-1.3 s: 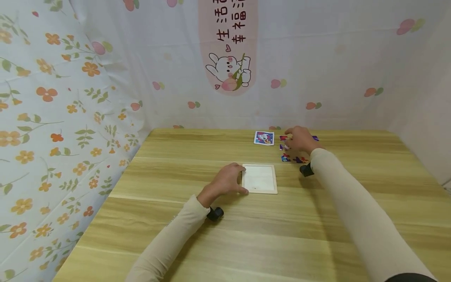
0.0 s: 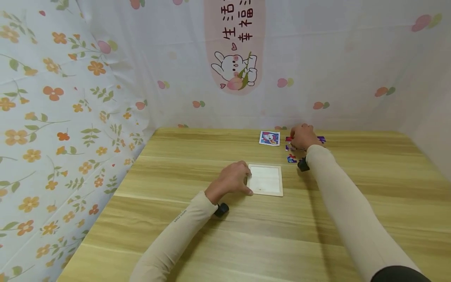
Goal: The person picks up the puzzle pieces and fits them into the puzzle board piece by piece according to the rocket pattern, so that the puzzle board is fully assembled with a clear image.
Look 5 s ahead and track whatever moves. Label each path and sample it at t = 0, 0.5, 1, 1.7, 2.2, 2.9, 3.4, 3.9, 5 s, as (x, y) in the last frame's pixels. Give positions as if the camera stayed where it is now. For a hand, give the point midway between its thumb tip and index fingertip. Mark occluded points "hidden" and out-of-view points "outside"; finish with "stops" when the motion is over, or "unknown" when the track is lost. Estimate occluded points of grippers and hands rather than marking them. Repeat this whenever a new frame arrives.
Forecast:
red corner puzzle piece: (290, 139) (289, 139) (293, 137) (277, 145) (265, 158) (258, 167) stops
right hand: (296, 140) (293, 140) (300, 134) (283, 141) (271, 153) (262, 163) (261, 165) (262, 167) (261, 170)

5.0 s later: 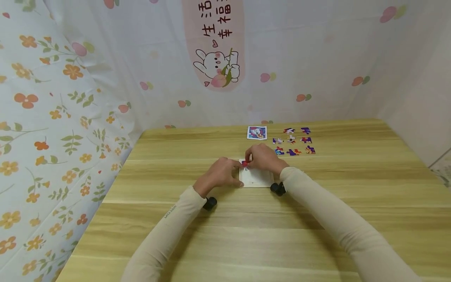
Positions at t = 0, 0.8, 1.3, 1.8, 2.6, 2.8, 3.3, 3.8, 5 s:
red, white and purple edge puzzle piece: (289, 131) (289, 131) (289, 131) (289, 131) (289, 131) (288, 131) (288, 132) (293, 131) (273, 145)
right hand: (249, 165) (249, 165) (249, 165) (262, 156) (294, 133) (295, 132) (295, 131) (303, 129) (276, 141)

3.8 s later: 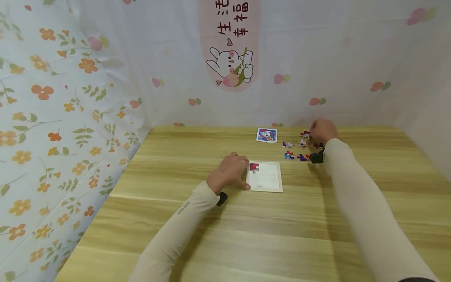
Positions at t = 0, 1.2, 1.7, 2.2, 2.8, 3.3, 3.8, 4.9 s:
red, white and purple edge puzzle piece: (305, 135) (284, 148) (271, 157) (265, 163) stops
right hand: (316, 133) (287, 144) (276, 156) (270, 160) (268, 160) (266, 162) (267, 163) (270, 160)

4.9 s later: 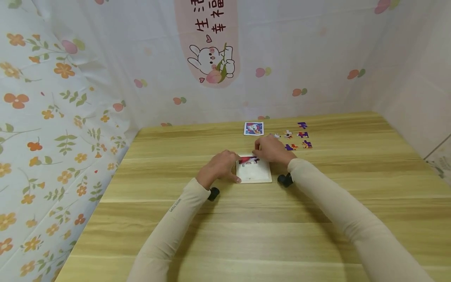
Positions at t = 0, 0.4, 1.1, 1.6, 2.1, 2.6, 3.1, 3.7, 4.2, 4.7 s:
dark purple corner puzzle piece: (302, 125) (302, 125) (302, 125) (302, 125) (302, 125) (302, 125) (311, 123) (307, 123) (295, 129) (281, 135)
right hand: (257, 154) (269, 146) (296, 135) (309, 130) (310, 126) (306, 125) (317, 124) (309, 123) (299, 129) (286, 134)

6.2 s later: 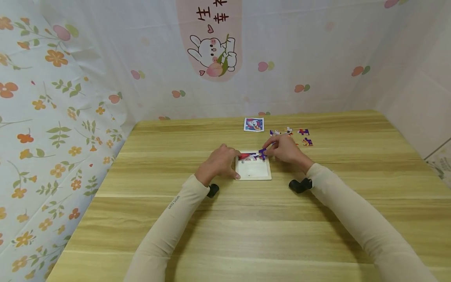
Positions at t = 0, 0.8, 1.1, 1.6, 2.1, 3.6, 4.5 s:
right hand: (267, 151) (263, 153) (263, 154) (263, 155) (263, 154) (267, 154) (281, 132)

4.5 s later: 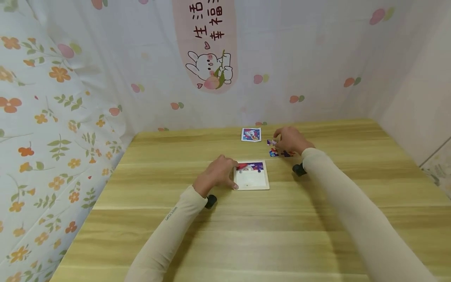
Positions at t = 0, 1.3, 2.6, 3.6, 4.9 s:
white and purple side puzzle piece: (272, 143) (270, 139) (242, 172) stops
right hand: (277, 141) (277, 140) (248, 167) (245, 169) (244, 175)

